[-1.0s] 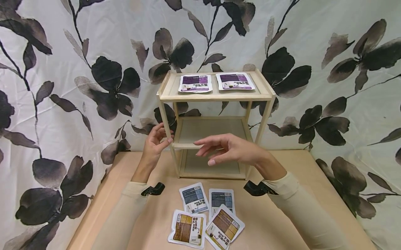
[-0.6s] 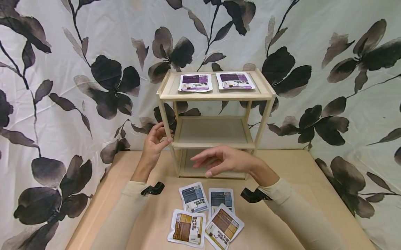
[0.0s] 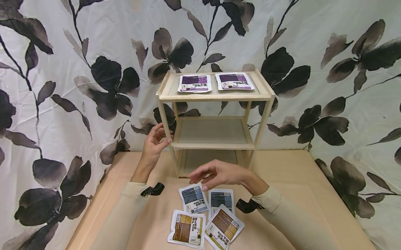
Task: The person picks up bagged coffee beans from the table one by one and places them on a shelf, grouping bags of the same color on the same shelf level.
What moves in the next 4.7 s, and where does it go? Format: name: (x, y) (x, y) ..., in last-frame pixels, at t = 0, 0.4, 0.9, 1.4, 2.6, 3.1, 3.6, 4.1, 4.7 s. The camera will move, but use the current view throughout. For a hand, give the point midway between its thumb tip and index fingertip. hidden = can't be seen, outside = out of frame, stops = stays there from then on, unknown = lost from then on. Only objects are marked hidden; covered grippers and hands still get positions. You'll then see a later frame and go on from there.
brown and yellow coffee bag: (187, 229) (187, 229) (187, 229) (187, 229) (186, 231) (187, 231) (195, 228) (196, 230) (196, 215)
right hand: (200, 184) (198, 191) (196, 200) (194, 209) (188, 223) (187, 224) (195, 225) (196, 227) (198, 210)

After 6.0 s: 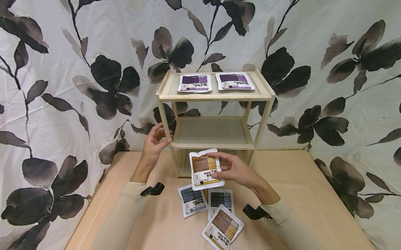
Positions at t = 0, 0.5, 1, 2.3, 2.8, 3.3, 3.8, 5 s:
brown and yellow coffee bag: (207, 169) (212, 153) (217, 138) (221, 129) (224, 129) stops
right hand: (215, 166) (222, 151) (226, 137) (230, 126) (235, 126) (236, 126) (235, 129) (219, 173)

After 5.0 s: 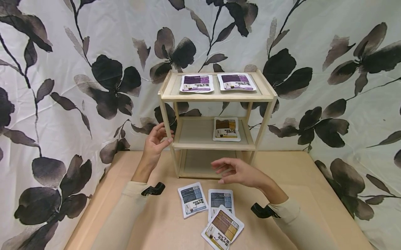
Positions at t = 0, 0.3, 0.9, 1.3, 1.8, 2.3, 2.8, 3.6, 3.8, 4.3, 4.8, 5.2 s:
brown and yellow coffee bag: (223, 228) (223, 228) (223, 228) (223, 228) (222, 229) (215, 217) (214, 218) (212, 215) (211, 210) (208, 192) (205, 177) (202, 165)
right hand: (221, 174) (221, 185) (227, 209) (229, 212) (227, 211) (218, 197) (217, 208) (217, 205) (217, 200) (216, 183) (215, 170) (214, 158)

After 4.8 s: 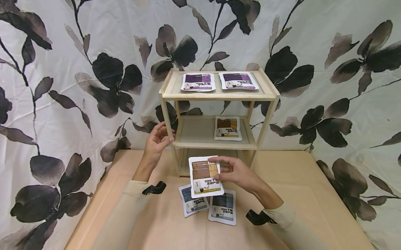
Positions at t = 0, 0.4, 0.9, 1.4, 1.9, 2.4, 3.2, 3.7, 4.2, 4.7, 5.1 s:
brown and yellow coffee bag: (206, 176) (204, 165) (203, 150) (202, 137) (200, 130) (198, 126) stops
right hand: (216, 170) (215, 157) (216, 144) (214, 131) (211, 123) (209, 118) (214, 117) (215, 120) (219, 126) (216, 141) (217, 155)

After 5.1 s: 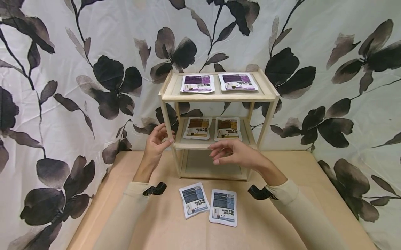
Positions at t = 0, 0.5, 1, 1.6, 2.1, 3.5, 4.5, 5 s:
blue-gray coffee bag: (224, 208) (224, 208) (224, 208) (224, 208) (223, 207) (223, 203) (224, 197) (224, 189)
right hand: (217, 156) (221, 171) (226, 181) (230, 189) (227, 200) (229, 196) (230, 191) (231, 183)

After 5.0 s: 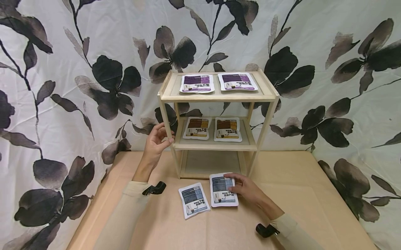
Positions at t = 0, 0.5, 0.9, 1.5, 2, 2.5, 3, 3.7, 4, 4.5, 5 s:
blue-gray coffee bag: (224, 190) (222, 180) (222, 171) (223, 165) (223, 163) stops
right hand: (231, 183) (231, 174) (232, 166) (233, 159) (233, 157) (236, 158) (235, 157) (231, 162) (226, 166) (219, 171) (213, 177)

